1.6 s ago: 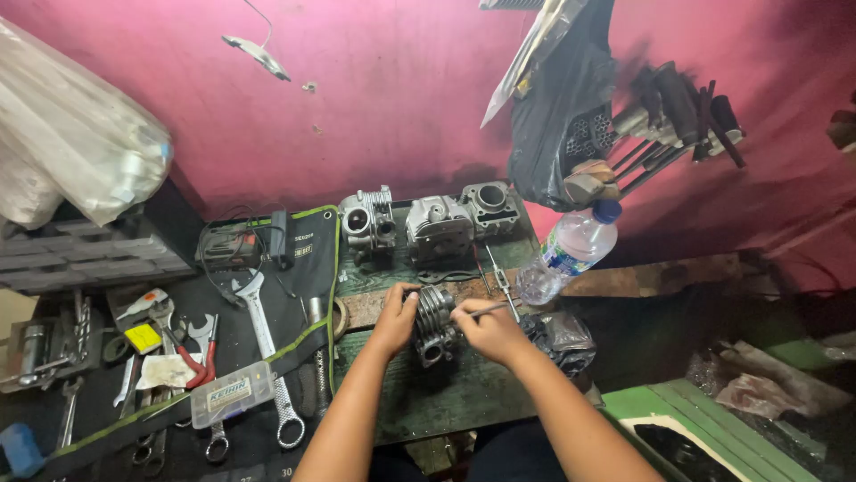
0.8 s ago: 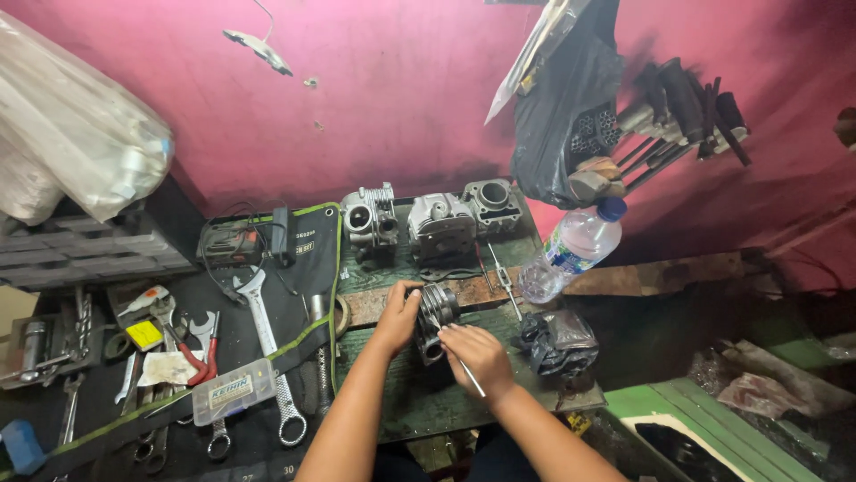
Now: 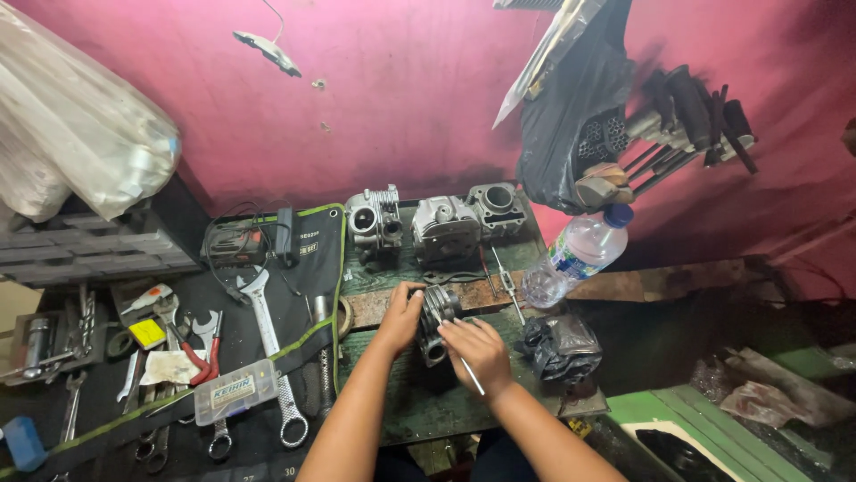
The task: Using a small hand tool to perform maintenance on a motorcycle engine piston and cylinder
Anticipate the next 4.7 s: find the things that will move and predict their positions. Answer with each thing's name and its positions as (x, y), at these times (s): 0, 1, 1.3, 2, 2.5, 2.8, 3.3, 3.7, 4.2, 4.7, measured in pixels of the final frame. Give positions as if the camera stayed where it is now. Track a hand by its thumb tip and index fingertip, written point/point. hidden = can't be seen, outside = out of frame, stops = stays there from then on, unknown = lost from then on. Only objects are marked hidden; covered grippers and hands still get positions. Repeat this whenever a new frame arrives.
thin metal scraper tool: (463, 359) (470, 356) (466, 330) (464, 326) (471, 337) (463, 341) (459, 335) (464, 331) stops

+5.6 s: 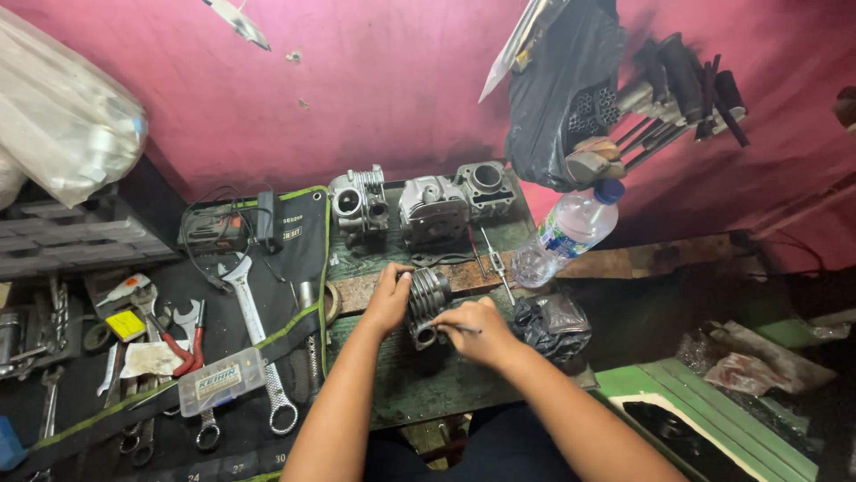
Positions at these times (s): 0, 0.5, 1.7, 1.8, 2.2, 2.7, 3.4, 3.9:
thin metal scraper tool: (457, 327) (455, 326) (486, 305) (481, 319) (467, 329) (463, 351) (467, 338) (472, 345)
right hand: (440, 328)/(437, 325) (436, 320)/(429, 317) (458, 308)/(452, 304) (456, 318)/(450, 313) (443, 314)/(437, 306) (445, 335)/(437, 332) (448, 329)/(440, 327) (451, 343)/(448, 342)

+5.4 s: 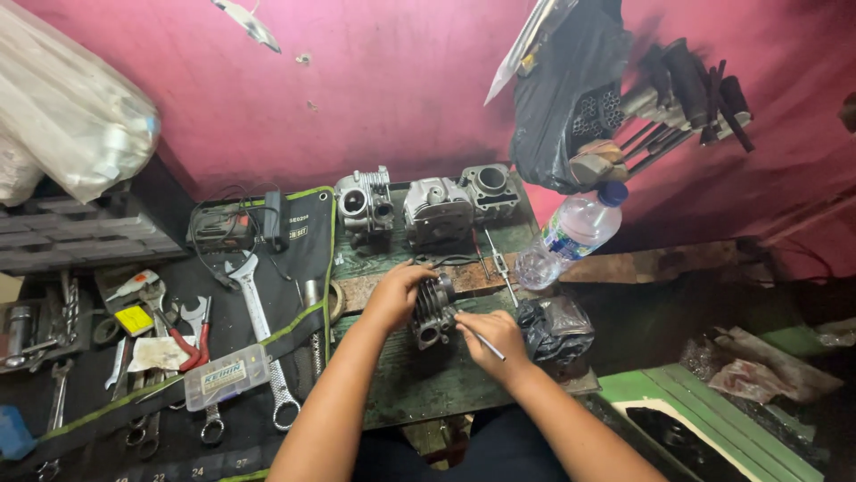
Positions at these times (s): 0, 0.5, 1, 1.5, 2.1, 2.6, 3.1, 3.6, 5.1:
thin metal scraper tool: (477, 336) (478, 330) (474, 341) (470, 350) (474, 338) (473, 341) (464, 358) (474, 331) (454, 305)
left hand: (416, 282)/(437, 274) (423, 347)/(439, 271) (424, 345)/(440, 271) (428, 340)/(438, 273) (427, 333)/(439, 273) (426, 334)/(439, 272) (428, 334)/(438, 271) (417, 288)/(428, 266) (407, 270)/(429, 265)
right hand: (460, 326)/(453, 321) (460, 322)/(455, 318) (454, 329)/(450, 326) (453, 338)/(448, 333) (455, 327)/(451, 324) (456, 330)/(449, 327) (447, 347)/(441, 348) (449, 323)/(444, 317) (436, 311)/(433, 309)

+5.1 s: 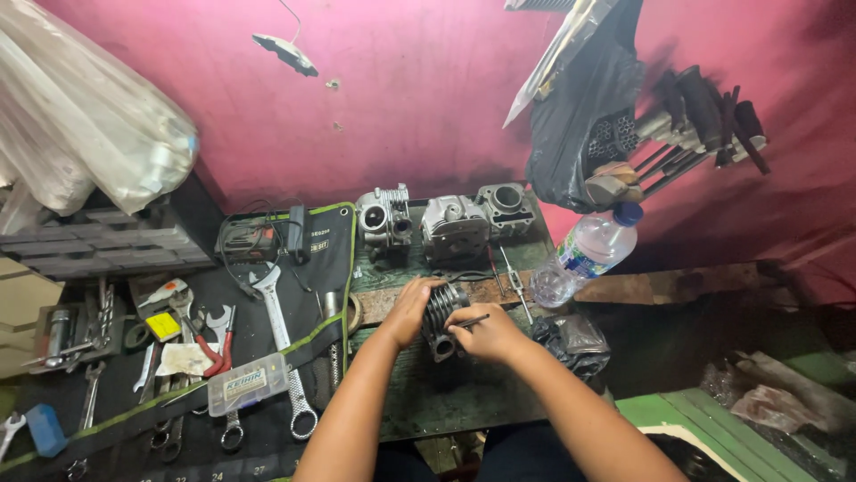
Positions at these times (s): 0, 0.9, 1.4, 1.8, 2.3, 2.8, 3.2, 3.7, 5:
thin metal scraper tool: (468, 323) (461, 336) (458, 333) (468, 315) (473, 322) (472, 334) (469, 345) (469, 345) (489, 325)

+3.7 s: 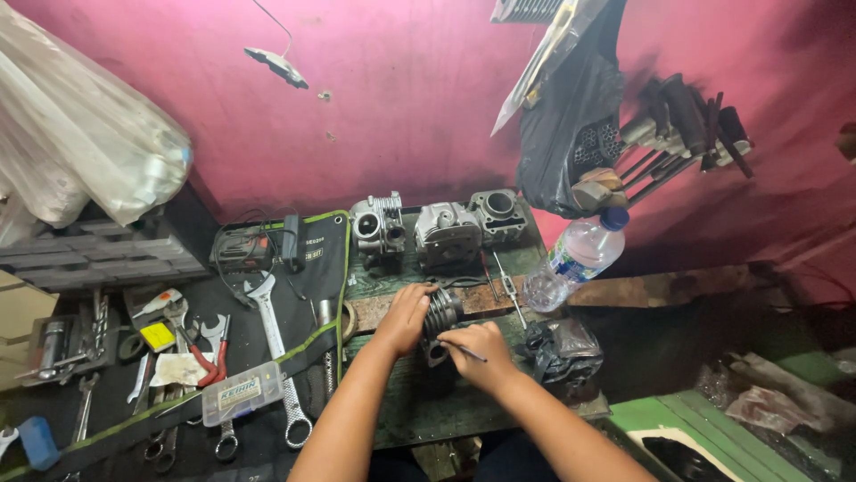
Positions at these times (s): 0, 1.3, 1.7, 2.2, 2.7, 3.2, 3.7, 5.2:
thin metal scraper tool: (463, 349) (483, 329) (487, 343) (472, 349) (466, 364) (464, 326) (464, 350) (487, 364)
right hand: (443, 342)/(441, 340) (457, 330)/(453, 323) (462, 334)/(456, 330) (446, 332)/(443, 322) (449, 346)/(443, 344) (449, 333)/(447, 330) (445, 339)/(439, 335) (457, 345)/(448, 342)

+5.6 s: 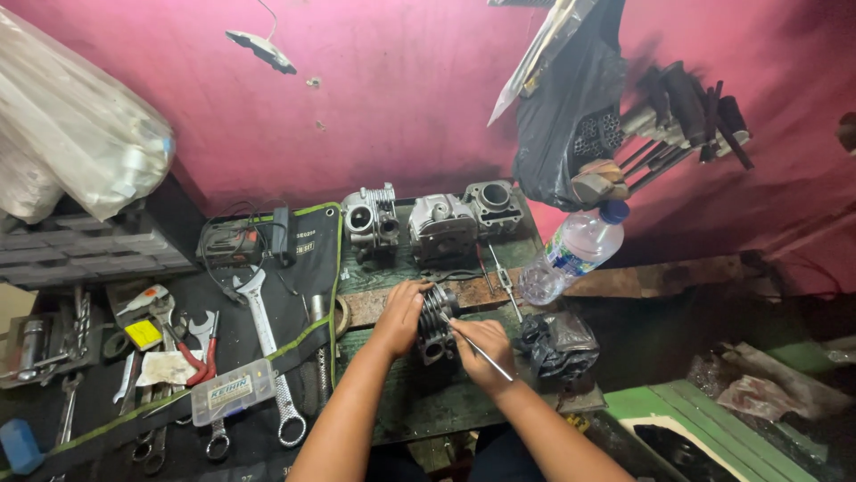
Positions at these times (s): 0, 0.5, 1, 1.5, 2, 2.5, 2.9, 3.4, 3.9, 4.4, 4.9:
thin metal scraper tool: (479, 351) (468, 351) (475, 351) (469, 339) (482, 342) (485, 333) (480, 345) (500, 332) (501, 330) (505, 335) (504, 319)
left hand: (419, 296)/(433, 286) (419, 297)/(433, 287) (419, 292)/(434, 284) (419, 293)/(434, 284) (419, 293)/(433, 284) (442, 323)/(431, 286) (438, 357)/(438, 286) (440, 352)/(435, 287) (454, 352)/(416, 279) (445, 338)/(423, 278) (455, 355)/(428, 282)
right hand: (453, 332)/(448, 325) (453, 346)/(447, 343) (451, 338)/(447, 338) (446, 332)/(446, 330) (457, 344)/(457, 342) (461, 324)/(456, 319) (458, 341)/(457, 338) (475, 326)/(471, 321) (484, 324)/(477, 315) (487, 329)/(480, 320) (480, 319)/(473, 316)

